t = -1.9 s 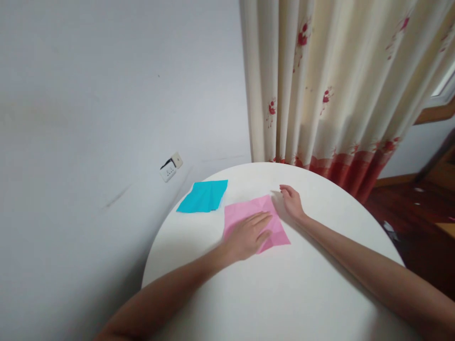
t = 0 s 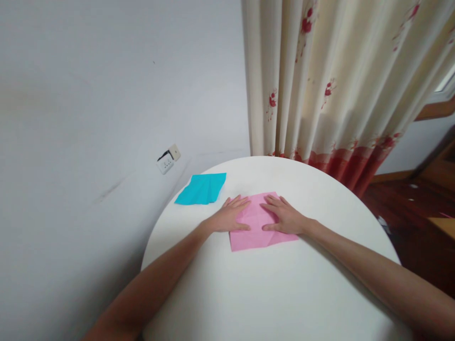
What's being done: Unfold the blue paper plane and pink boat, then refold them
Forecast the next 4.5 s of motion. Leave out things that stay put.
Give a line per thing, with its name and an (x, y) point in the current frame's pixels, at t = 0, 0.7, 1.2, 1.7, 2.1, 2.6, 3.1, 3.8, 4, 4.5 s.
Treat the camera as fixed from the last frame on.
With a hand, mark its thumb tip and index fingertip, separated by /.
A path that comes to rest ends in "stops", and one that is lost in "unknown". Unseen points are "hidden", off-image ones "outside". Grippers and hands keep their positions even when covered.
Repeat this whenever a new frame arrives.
pink origami paper: (257, 222) (259, 218) (259, 207) (259, 211) (259, 215) stops
left hand: (250, 231)/(252, 201) (250, 225)/(253, 205) (242, 198)/(242, 202) (239, 201)/(240, 188) (261, 221)/(263, 206) (257, 218)/(260, 206) (245, 209)/(252, 201) (261, 230)/(265, 210) unknown
right hand: (263, 231)/(260, 204) (269, 219)/(266, 207) (275, 196)/(280, 207) (275, 196)/(279, 202) (276, 203)/(276, 193) (260, 219)/(259, 204) (259, 219)/(258, 204) (265, 214)/(264, 200) (274, 208)/(273, 195) (262, 219)/(260, 203)

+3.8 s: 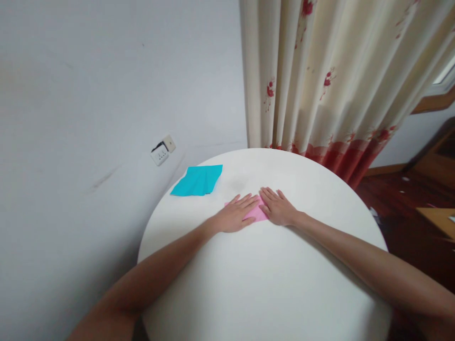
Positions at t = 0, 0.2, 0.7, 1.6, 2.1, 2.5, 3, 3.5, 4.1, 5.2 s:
right hand: (261, 205)/(260, 191) (270, 198)/(269, 187) (257, 209)/(256, 194) (257, 208)/(255, 194) (268, 197)/(268, 186) (272, 191)/(267, 180) (256, 207)/(255, 193) (256, 208)/(254, 195) (256, 210)/(251, 198) (265, 198)/(267, 200)

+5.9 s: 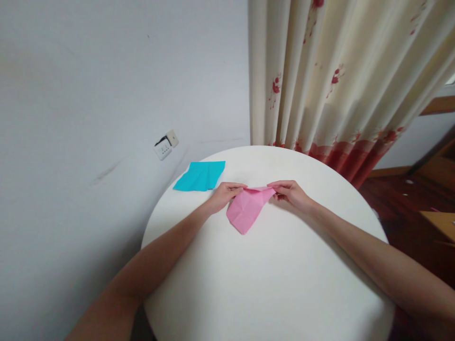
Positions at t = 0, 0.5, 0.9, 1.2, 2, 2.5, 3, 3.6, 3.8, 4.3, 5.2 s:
pink origami paper: (248, 207) (247, 213) (246, 224) (244, 225) (244, 220) (246, 225) (238, 214) (251, 231) (249, 231) (238, 214) (249, 228)
left hand: (245, 190)/(247, 188) (252, 199)/(251, 196) (258, 206)/(258, 208) (258, 206)/(258, 210) (253, 200)/(252, 205) (254, 206)/(249, 211) (244, 196)/(240, 200) (257, 209)/(252, 215) (258, 211)/(252, 218) (245, 195)/(240, 201) (259, 206)/(254, 212)
right hand: (273, 190)/(267, 189) (267, 196)/(264, 189) (260, 205)/(262, 208) (259, 206)/(263, 212) (271, 187)/(274, 197) (258, 212)/(272, 218) (269, 202)/(278, 213) (257, 211)/(273, 217) (254, 214)/(272, 216) (266, 202)/(277, 213) (258, 216)/(268, 221)

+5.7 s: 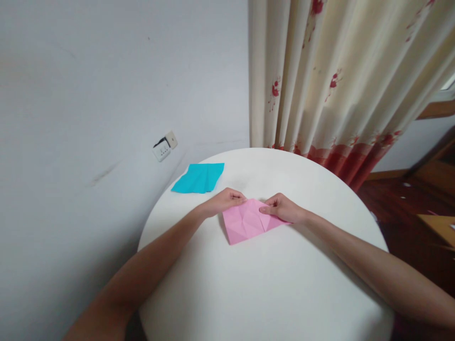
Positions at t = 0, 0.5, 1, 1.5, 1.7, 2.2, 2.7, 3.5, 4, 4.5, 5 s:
pink origami paper: (250, 220) (254, 207) (261, 196) (256, 206) (258, 212) (257, 217) (273, 203) (273, 205) (260, 220) (250, 201) (252, 202)
left hand: (249, 202)/(247, 207) (248, 192)/(249, 185) (254, 198)/(258, 192) (256, 201)/(252, 212) (257, 207)/(254, 216) (260, 204)/(254, 218) (256, 204)/(257, 217) (243, 186)/(249, 187) (263, 209)/(258, 218) (252, 194)/(250, 201) (251, 194)/(249, 201)
right hand: (259, 210)/(268, 218) (263, 199)/(268, 208) (265, 190)/(267, 199) (258, 199)/(261, 207) (258, 201)/(260, 208) (256, 200)/(258, 207) (269, 186)/(276, 195) (270, 189)/(274, 195) (255, 199)/(257, 207) (263, 197)/(271, 205) (270, 197)/(280, 203)

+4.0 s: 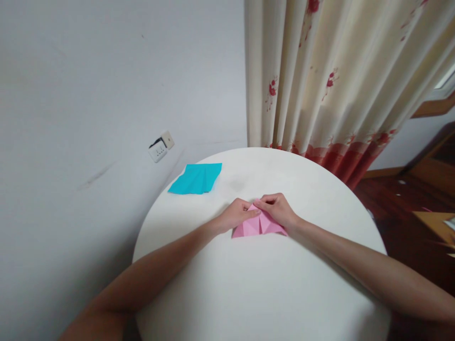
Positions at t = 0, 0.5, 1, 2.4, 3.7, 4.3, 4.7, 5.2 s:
pink origami paper: (259, 223) (249, 203) (250, 204) (273, 207) (262, 205) (255, 194) (258, 199) (259, 200)
left hand: (262, 212)/(257, 220) (251, 196)/(248, 203) (249, 196)/(247, 203) (251, 208)/(251, 221) (255, 203)/(261, 199) (249, 201)/(251, 204) (251, 202)/(253, 185) (248, 202)/(247, 183)
right hand: (254, 202)/(256, 209) (262, 199)/(270, 207) (269, 199)/(279, 205) (270, 188)/(274, 195) (265, 190)/(263, 198) (251, 202)/(247, 199) (259, 202)/(257, 207) (264, 202)/(264, 206)

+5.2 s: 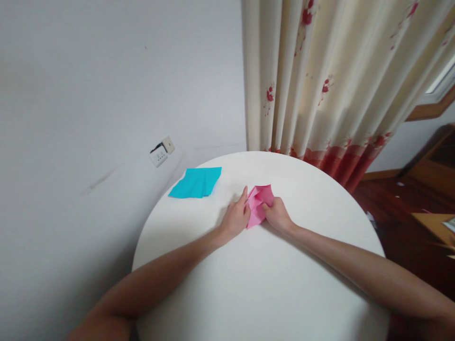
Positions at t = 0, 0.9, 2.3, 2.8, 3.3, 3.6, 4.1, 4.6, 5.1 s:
pink origami paper: (259, 204) (257, 203) (248, 202) (251, 208) (252, 209) (248, 202) (251, 208) (250, 219) (250, 210)
left hand: (247, 205)/(246, 187) (245, 207)/(253, 190) (244, 195)/(245, 194) (251, 204)/(254, 203) (254, 207)/(255, 202) (250, 199)/(250, 199) (249, 201)/(252, 198) (256, 210)/(253, 213) (252, 201)/(252, 203)
right hand: (263, 205)/(263, 210) (270, 201)/(259, 193) (255, 210)/(258, 212) (259, 200)/(261, 199) (261, 194)/(267, 207) (260, 195)/(261, 207) (260, 199)/(265, 209) (255, 206)/(260, 215) (258, 198)/(263, 208)

